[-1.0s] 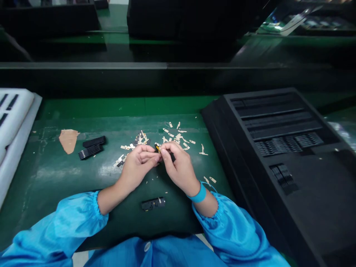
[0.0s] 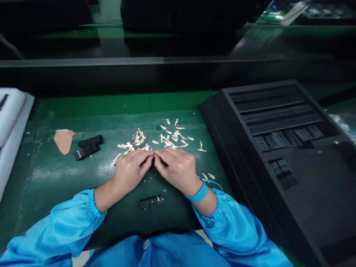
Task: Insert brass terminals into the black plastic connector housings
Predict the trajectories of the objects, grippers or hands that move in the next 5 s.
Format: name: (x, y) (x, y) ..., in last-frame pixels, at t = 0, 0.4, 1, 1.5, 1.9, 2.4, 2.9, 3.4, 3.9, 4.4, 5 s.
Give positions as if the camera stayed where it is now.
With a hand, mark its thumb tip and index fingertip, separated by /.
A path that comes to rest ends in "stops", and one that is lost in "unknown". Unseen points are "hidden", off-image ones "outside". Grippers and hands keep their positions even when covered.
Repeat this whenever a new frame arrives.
black plastic connector housing: (87, 154) (87, 154) (87, 154) (87, 154) (87, 154) (83, 155) (91, 156) (139, 154) (149, 154) stops
small black and brass terminal strip: (153, 154) (153, 156) (148, 151) (152, 156) (156, 150) (163, 149) (161, 148) (155, 151) stops
left hand: (150, 157)/(153, 155) (151, 157)/(155, 157) (147, 152)/(149, 151) (145, 164)/(151, 166) (147, 161)/(156, 159) (79, 149)/(81, 144) (89, 162)/(86, 162) (137, 159)/(133, 155) (153, 159)/(149, 156) stops
right hand: (158, 154)/(155, 156) (160, 154)/(159, 161) (178, 140)/(177, 148) (156, 151)/(157, 162) (155, 152)/(158, 159) (161, 152)/(163, 159) (160, 153)/(162, 159) (158, 150)/(160, 156) (155, 153)/(156, 157) (154, 155)/(156, 158) (154, 156)/(156, 158)

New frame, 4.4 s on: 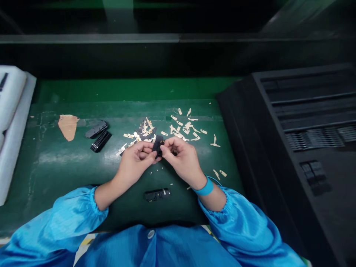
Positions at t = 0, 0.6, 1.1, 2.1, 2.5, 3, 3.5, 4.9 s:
black plastic connector housing: (157, 146) (158, 146) (158, 147) (157, 149) (154, 152) (159, 152) (152, 152) (157, 155)
left hand: (161, 154)/(157, 149) (161, 154)/(157, 149) (159, 156)/(158, 152) (157, 154)/(153, 148) (154, 155)/(157, 146) (156, 152)/(158, 146) (155, 153)/(157, 147) (153, 156)/(160, 145)
right hand: (162, 147)/(164, 150) (161, 148)/(164, 150) (160, 148)/(164, 151) (160, 151)/(160, 150) (160, 154)/(156, 155) (161, 154)/(157, 151) (161, 156)/(154, 154) (162, 155)/(156, 151)

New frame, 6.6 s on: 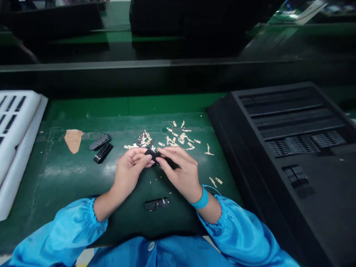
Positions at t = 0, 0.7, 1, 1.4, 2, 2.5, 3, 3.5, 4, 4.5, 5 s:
left hand: (153, 157)/(149, 153) (152, 159)/(147, 147) (152, 162)/(152, 149) (151, 154)/(149, 152) (156, 166)/(160, 161) (155, 165)/(159, 164) (155, 165)/(159, 167) (154, 164)/(156, 169) (153, 165)/(156, 168) (153, 164)/(157, 164) (154, 163)/(160, 162)
right hand: (160, 158)/(155, 152) (159, 161)/(154, 155) (158, 163)/(150, 157) (157, 162)/(157, 164) (155, 159)/(152, 155) (158, 158)/(152, 155) (159, 159)/(151, 155) (157, 159)/(151, 155) (159, 160)/(150, 157) (158, 160)/(152, 155) (156, 158)/(153, 156)

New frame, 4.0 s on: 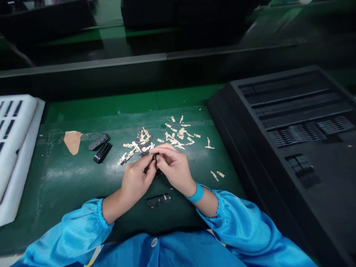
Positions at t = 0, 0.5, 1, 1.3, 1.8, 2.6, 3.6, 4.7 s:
black plastic connector housing: (156, 158) (155, 156) (155, 156) (155, 158) (158, 183) (158, 199) stops
left hand: (153, 162)/(156, 165) (152, 161)/(157, 161) (153, 161)/(159, 159) (152, 161)/(158, 157) (146, 175)/(142, 165) (144, 157)/(143, 158) (153, 155)/(151, 154) (151, 158)/(154, 159)
right hand: (158, 157)/(149, 154) (156, 157)/(150, 152) (155, 156)/(151, 153) (157, 157)/(154, 153) (165, 190)/(158, 187) (155, 155)/(155, 154) (160, 150)/(157, 155) (160, 153)/(156, 157)

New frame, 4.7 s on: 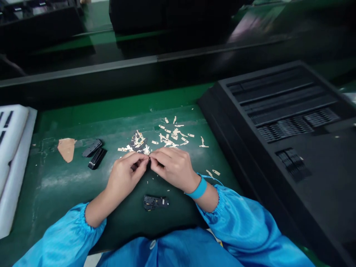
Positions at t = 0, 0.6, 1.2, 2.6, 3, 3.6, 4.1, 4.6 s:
small black and brass terminal strip: (149, 158) (144, 150) (149, 156) (150, 158) (150, 154) (143, 151) (147, 160) (162, 143)
left hand: (146, 161)/(149, 162) (147, 154)/(143, 154) (152, 159)/(149, 155) (151, 159)/(150, 159) (149, 156)/(149, 156) (141, 152)/(141, 150) (140, 172)/(146, 168) (125, 162)/(129, 156)
right hand: (154, 156)/(150, 160) (155, 153)/(150, 150) (155, 156)/(153, 163) (158, 155)/(153, 160) (156, 153)/(153, 158) (184, 136)/(177, 132) (149, 158)/(151, 169) (161, 146)/(163, 155)

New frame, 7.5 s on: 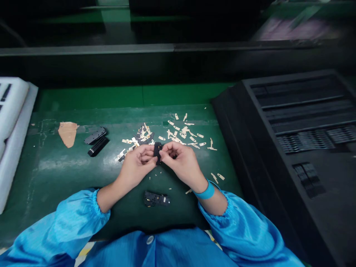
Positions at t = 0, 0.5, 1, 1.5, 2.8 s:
black plastic connector housing: (157, 153) (154, 154) (153, 160) (153, 166) (154, 157)

